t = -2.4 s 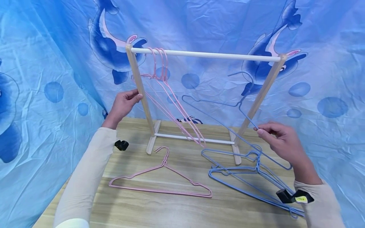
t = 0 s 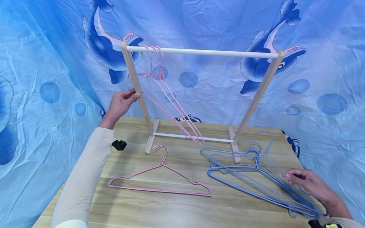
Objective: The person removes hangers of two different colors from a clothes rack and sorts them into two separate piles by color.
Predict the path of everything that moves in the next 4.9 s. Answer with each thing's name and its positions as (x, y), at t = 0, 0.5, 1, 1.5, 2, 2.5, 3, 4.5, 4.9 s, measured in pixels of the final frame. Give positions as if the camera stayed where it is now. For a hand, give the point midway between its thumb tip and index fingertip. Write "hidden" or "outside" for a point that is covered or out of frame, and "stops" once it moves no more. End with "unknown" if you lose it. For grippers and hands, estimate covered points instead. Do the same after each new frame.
right hand: (285, 178) (282, 176) (278, 179) (277, 180) (280, 175) (276, 143) (240, 109) (174, 104) (176, 104)

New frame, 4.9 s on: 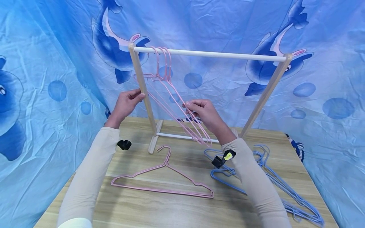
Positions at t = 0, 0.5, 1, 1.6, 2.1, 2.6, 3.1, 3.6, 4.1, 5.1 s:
pink wire hanger: (175, 103) (174, 104) (174, 104) (175, 103) (177, 101) (177, 102) (179, 103) (185, 98) (196, 98) (219, 123)
right hand: (182, 105) (181, 105) (180, 106) (182, 105) (183, 103) (186, 102) (188, 101) (195, 98) (211, 103) (234, 127)

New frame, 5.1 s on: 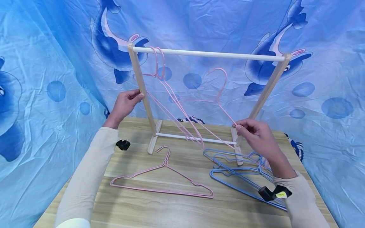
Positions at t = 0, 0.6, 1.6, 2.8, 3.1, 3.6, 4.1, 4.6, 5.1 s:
pink wire hanger: (218, 124) (215, 146) (189, 169) (164, 174) (164, 174) (163, 177) stops
right hand: (234, 127) (230, 146) (207, 169) (178, 175) (177, 173) (176, 175) (176, 177) (183, 170) (200, 155)

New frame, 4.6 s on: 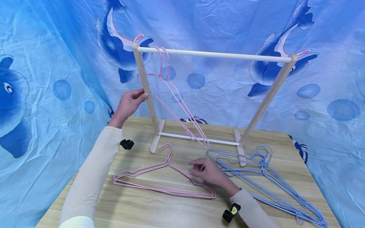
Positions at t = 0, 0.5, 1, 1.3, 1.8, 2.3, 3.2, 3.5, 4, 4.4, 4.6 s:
pink wire hanger: (173, 104) (173, 104) (173, 104) (173, 104) (173, 104) (173, 104) (177, 101) (178, 98) (189, 94) (202, 107) (204, 113)
right hand: (186, 170) (203, 155) (210, 132) (202, 116) (185, 105) (180, 107) (188, 102) (191, 99) (204, 101) (218, 114) (223, 120)

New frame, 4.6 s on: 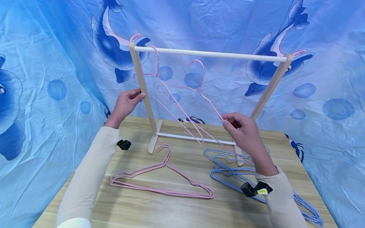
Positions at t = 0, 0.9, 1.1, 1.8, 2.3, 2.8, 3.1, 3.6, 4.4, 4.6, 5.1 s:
pink wire hanger: (201, 113) (211, 142) (212, 146) (210, 162) (200, 168) (184, 170) (175, 170) (168, 170) (166, 173) stops
right hand: (220, 120) (232, 146) (235, 150) (232, 167) (221, 170) (205, 169) (195, 168) (186, 167) (183, 169) stops

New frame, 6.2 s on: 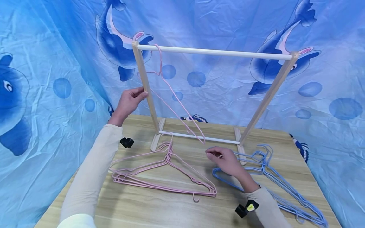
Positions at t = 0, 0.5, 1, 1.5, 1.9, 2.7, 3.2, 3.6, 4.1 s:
pink wire hanger: (167, 99) (167, 99) (167, 99) (167, 99) (167, 99) (168, 98) (174, 93) (183, 93) (199, 108)
right hand: (203, 155) (213, 132) (199, 107) (182, 101) (176, 103) (177, 101) (186, 99) (200, 104) (219, 119)

